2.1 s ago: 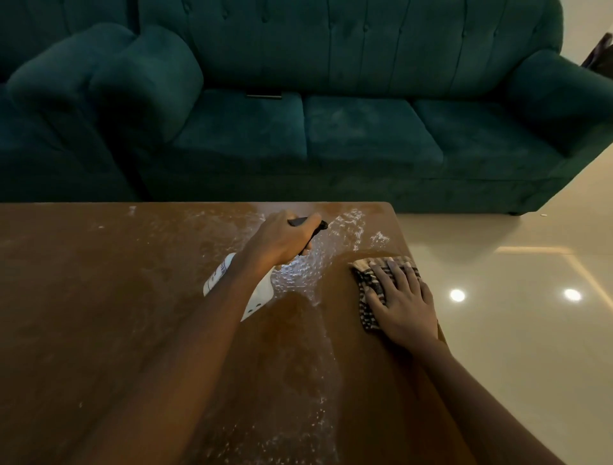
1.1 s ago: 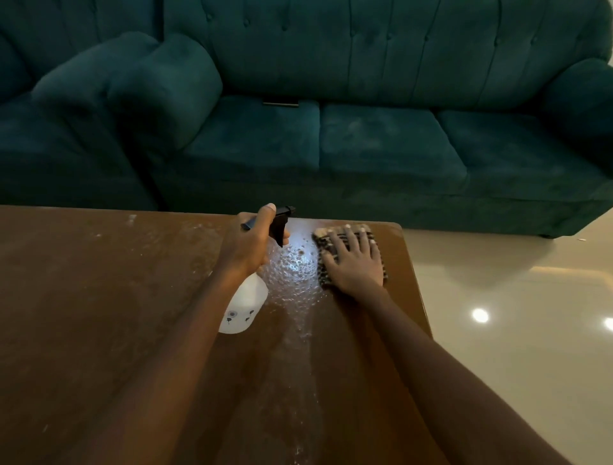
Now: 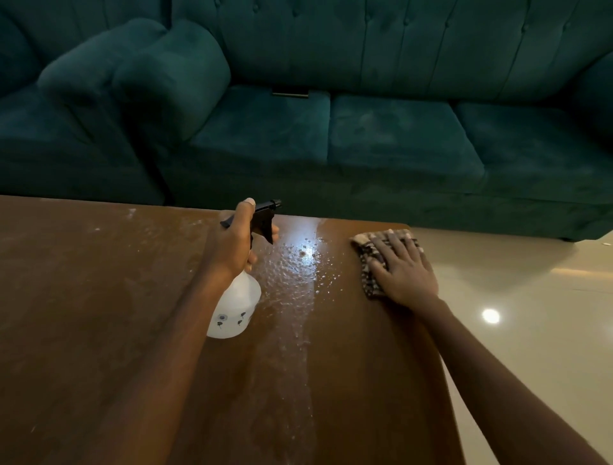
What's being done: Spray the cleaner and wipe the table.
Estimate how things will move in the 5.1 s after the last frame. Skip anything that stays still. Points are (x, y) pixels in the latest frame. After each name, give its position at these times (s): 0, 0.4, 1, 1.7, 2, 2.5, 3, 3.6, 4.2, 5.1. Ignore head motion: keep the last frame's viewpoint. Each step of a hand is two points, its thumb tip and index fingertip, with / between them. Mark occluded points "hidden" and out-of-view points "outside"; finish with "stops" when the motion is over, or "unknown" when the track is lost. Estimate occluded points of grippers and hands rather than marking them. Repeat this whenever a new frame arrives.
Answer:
white spray bottle with black trigger: (241, 283) (242, 282) (185, 281) (166, 280) (155, 280) (147, 280) (137, 293) (97, 435) outside outside
black and beige checkered cloth: (386, 262) (338, 250) (351, 259) (351, 251) (287, 233) (319, 234) (313, 280) (334, 304) (337, 330) (337, 330)
left hand: (247, 200)/(275, 231) (245, 196)/(272, 231) (240, 214)/(239, 242) (197, 203)/(210, 232) (165, 194)/(194, 224) (154, 195)/(188, 228) (152, 207)/(189, 238) (139, 312)/(159, 358) (51, 351)/(100, 384) outside/(65, 370)
right hand: (371, 257)/(377, 233) (318, 248)/(323, 223) (330, 254)/(340, 230) (329, 243)/(342, 224) (259, 227)/(273, 207) (294, 228)/(309, 210) (294, 280)/(304, 249) (311, 303)/(319, 271) (311, 326)/(325, 293) (312, 326)/(326, 293)

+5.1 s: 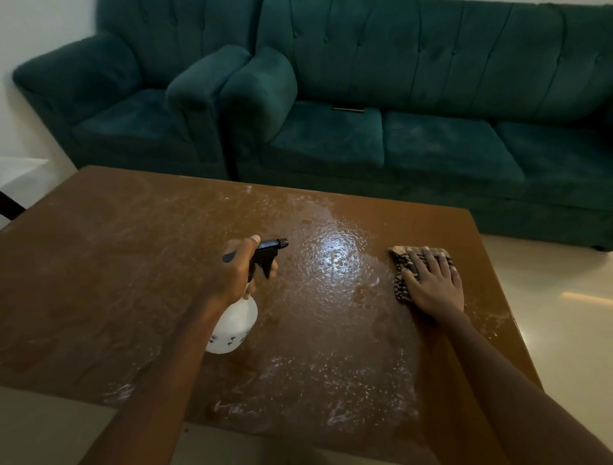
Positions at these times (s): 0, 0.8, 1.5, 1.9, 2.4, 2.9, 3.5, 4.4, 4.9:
white spray bottle with black trigger: (240, 306) (251, 298) (257, 306) (244, 320) (236, 319) (237, 350) outside outside outside
black and beige checkered cloth: (423, 274) (423, 269) (426, 317) (419, 293) (394, 326) (437, 351) (446, 362) (446, 381) (376, 376)
left hand: (258, 234)/(274, 261) (301, 240)/(302, 269) (321, 254)/(307, 281) (305, 261)/(303, 294) (299, 260)/(297, 296) (322, 299)/(309, 338) (318, 370)/(313, 418) (274, 410)/(279, 448) (232, 392)/(249, 430)
right hand: (405, 269)/(412, 249) (404, 262)/(412, 243) (410, 314)/(417, 284) (396, 284)/(406, 261) (378, 326)/(384, 295) (421, 347)/(428, 314) (427, 356)/(431, 323) (423, 375)/(433, 342) (347, 365)/(362, 331)

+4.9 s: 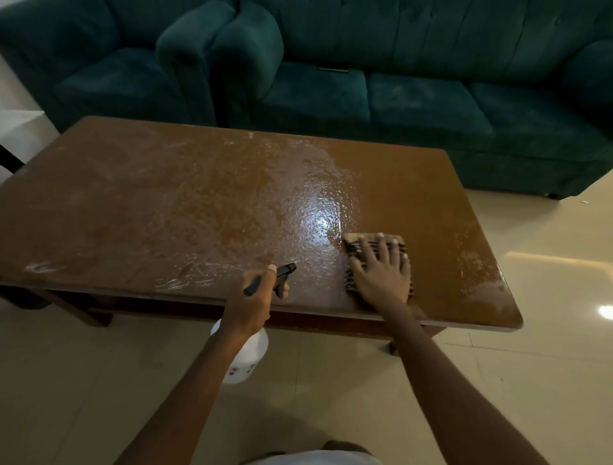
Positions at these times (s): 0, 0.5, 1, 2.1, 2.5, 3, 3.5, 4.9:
white spray bottle with black trigger: (249, 339) (239, 341) (207, 354) (187, 252) (198, 238) (199, 226) (211, 200) (225, 168)
black and beige checkered cloth: (376, 265) (405, 290) (398, 284) (340, 247) (348, 221) (342, 191) (315, 211) (301, 169)
left hand: (270, 263)/(285, 293) (266, 267)/(281, 293) (232, 275)/(247, 306) (232, 185)/(240, 220) (246, 182)/(247, 212) (238, 166)/(244, 195) (249, 144)/(250, 166) (250, 120)/(257, 143)
right hand: (353, 257)/(363, 235) (390, 290)/(393, 262) (379, 282)/(382, 255) (324, 243)/(330, 220) (335, 216)/(339, 197) (323, 183)/(330, 170) (303, 210)/(305, 192) (283, 164)/(289, 151)

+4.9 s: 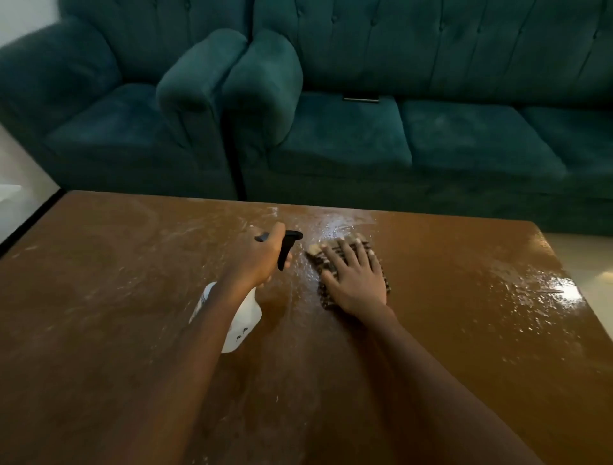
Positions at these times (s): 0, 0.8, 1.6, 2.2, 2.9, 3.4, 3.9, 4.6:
white spray bottle with black trigger: (245, 299) (253, 258) (253, 250) (235, 266) (202, 342) (202, 426) outside outside
black and beige checkered cloth: (347, 271) (402, 240) (379, 243) (380, 240) (371, 301) (373, 356) (375, 366) (373, 426)
left hand: (279, 224)/(289, 252) (291, 189)/(292, 217) (296, 185)/(296, 215) (273, 196)/(278, 231) (252, 258)/(261, 296) (245, 314)/(261, 359) outside outside
right hand: (323, 268)/(328, 242) (381, 232)/(389, 215) (359, 235)/(366, 216) (358, 234)/(366, 215) (348, 297)/(354, 268) (349, 357)/(352, 312) (348, 368)/(350, 326) (345, 424)/(350, 376)

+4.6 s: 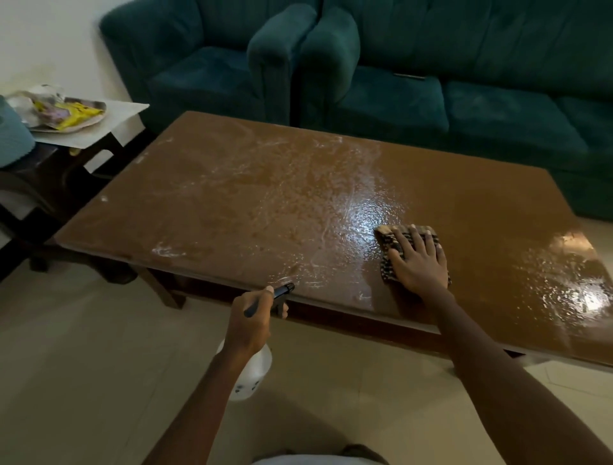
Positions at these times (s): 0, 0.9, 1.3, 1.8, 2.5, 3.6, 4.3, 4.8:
white spray bottle with black trigger: (255, 356) (256, 347) (256, 349) (242, 337) (219, 291) (272, 214) (286, 181) (293, 161)
black and beige checkered cloth: (410, 254) (409, 252) (408, 252) (369, 257) (331, 259) (393, 198) (393, 203) (395, 191)
left hand: (268, 284)/(284, 312) (271, 282)/(288, 305) (273, 283)/(290, 309) (248, 268)/(271, 292) (242, 214)/(258, 246) (296, 150)/(305, 184) (323, 130)/(322, 164) (329, 114)/(327, 142)
right hand: (392, 249)/(397, 227) (390, 248)/(394, 226) (391, 248)/(394, 226) (345, 249)/(354, 227) (313, 253)/(317, 229) (374, 190)/(383, 178) (379, 197)/(384, 180) (381, 184)/(388, 171)

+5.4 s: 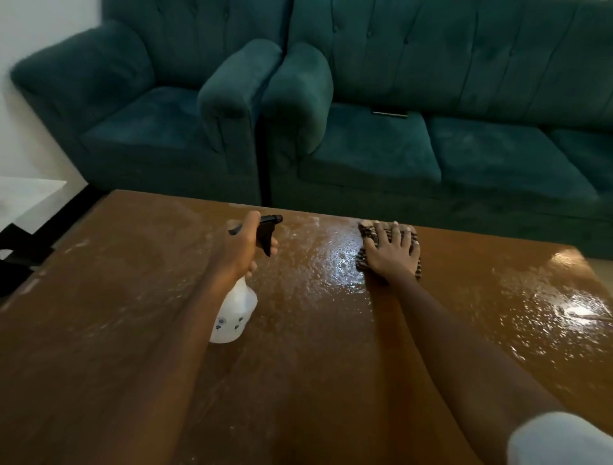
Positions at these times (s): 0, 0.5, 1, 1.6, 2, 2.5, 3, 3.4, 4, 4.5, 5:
white spray bottle with black trigger: (239, 290) (236, 288) (238, 295) (238, 299) (216, 285) (178, 263) (165, 266) (161, 266) (149, 284) (94, 340) (80, 417)
black and beige checkered cloth: (388, 248) (342, 287) (353, 254) (343, 286) (341, 284) (331, 273) (325, 237) (268, 256) (293, 280) (324, 304) (299, 310)
left hand: (252, 212)/(274, 241) (242, 211)/(266, 240) (246, 216)/(270, 243) (246, 220)/(268, 246) (235, 205)/(257, 240) (222, 199)/(228, 231) (184, 194)/(207, 224) (170, 192)/(197, 220) (156, 208)/(185, 234) (173, 277)/(173, 300) (124, 306)/(154, 345)
right hand: (367, 237)/(379, 223) (331, 289)/(328, 261) (330, 250)/(337, 229) (321, 285)/(324, 257) (318, 274)/(329, 251) (309, 265)/(322, 244) (304, 226)/(320, 213) (248, 257)/(251, 233) (277, 275)/(281, 250) (305, 297)/(319, 272) (271, 299)/(289, 273)

